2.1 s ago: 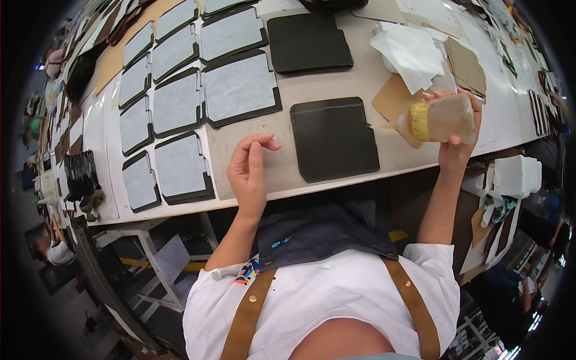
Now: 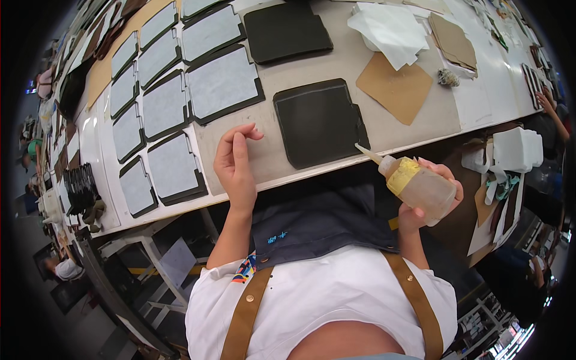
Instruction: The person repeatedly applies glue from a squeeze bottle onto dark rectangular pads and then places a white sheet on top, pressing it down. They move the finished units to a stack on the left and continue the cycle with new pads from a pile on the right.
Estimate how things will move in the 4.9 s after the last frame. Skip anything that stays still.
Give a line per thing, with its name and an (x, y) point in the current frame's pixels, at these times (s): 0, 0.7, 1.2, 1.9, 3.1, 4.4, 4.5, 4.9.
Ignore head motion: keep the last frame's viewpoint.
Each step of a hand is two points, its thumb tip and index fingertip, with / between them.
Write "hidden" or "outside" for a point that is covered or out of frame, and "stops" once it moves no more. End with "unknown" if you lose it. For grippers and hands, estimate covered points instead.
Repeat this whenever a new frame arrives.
glue squeeze bottle with yellow label: (416, 186) (351, 198) (447, 119) (444, 110) stops
white sheet: (392, 32) (392, 32) (392, 32) (342, 34) (328, 126) (329, 117) (322, 118) (320, 122)
right hand: (414, 212)/(454, 178) (342, 237)/(396, 185) (470, 135)/(468, 123) (372, 82)/(357, 55) (353, 117)/(354, 117) (354, 110)/(362, 106) (348, 109)/(354, 106) (344, 111)/(351, 108)

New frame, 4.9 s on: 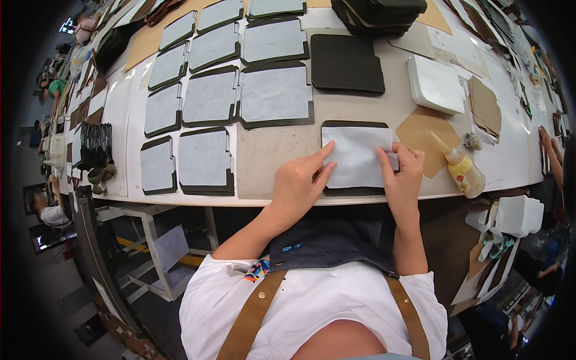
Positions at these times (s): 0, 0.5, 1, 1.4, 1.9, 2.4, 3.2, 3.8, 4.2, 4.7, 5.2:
left hand: (331, 166)/(331, 146) (332, 167)/(331, 145) (330, 166)/(330, 145) (329, 167)/(329, 146) (320, 156)/(326, 143) (324, 169)/(326, 148) (331, 181)/(344, 149) (323, 213)/(345, 186) (312, 192)/(327, 179) (327, 170)/(335, 147) (325, 169)/(331, 148)
right hand: (379, 152)/(386, 151) (381, 151)/(387, 143) (381, 153)/(382, 142) (381, 154)/(383, 143) (381, 155)/(384, 142) (378, 157)/(385, 140) (373, 186)/(392, 144) (367, 219)/(375, 188) (372, 194)/(375, 187) (372, 132)/(369, 118) (389, 171)/(392, 168)

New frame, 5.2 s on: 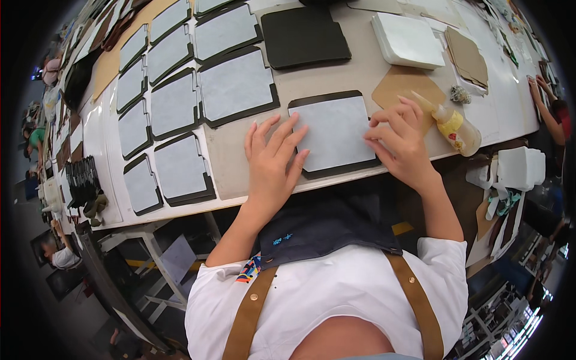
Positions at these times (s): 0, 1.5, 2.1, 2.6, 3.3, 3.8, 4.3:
glue squeeze bottle with yellow label: (455, 129) (455, 129) (455, 129) (456, 128) (464, 133) (427, 134) (425, 134)
dark rectangular pad: (332, 133) (334, 143) (222, 32) (227, 29) stops
white sheet: (332, 133) (335, 141) (222, 30) (226, 27) stops
left hand: (302, 151)/(304, 128) (306, 136)/(282, 97) (191, 34)/(191, 32) (198, 47)/(189, 33) (301, 146)/(308, 133) (290, 138)/(297, 130) (288, 137)/(295, 129)
right hand: (372, 141)/(374, 138) (384, 180)/(384, 171) (391, 139)/(392, 133) (433, 135)/(441, 125) (480, 147)/(487, 130) (430, 145)/(458, 121) (427, 145)/(458, 123)

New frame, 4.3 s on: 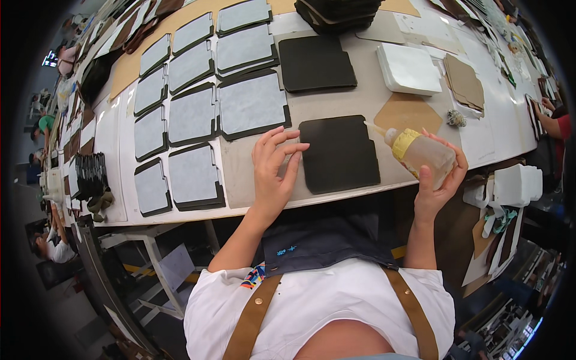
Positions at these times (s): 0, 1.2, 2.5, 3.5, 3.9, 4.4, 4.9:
glue squeeze bottle with yellow label: (420, 154) (414, 158) (371, 122) (370, 157) (439, 114) (427, 108) (428, 125)
left hand: (297, 154)/(304, 147) (295, 154)/(303, 147) (276, 153)/(277, 137) (276, 151)/(281, 139) stops
right hand: (421, 163)/(451, 143) (409, 170)/(445, 147) (383, 133)/(395, 85) (388, 166)/(378, 109) (469, 117)/(446, 90) (448, 116)/(444, 83) (450, 139)/(446, 94)

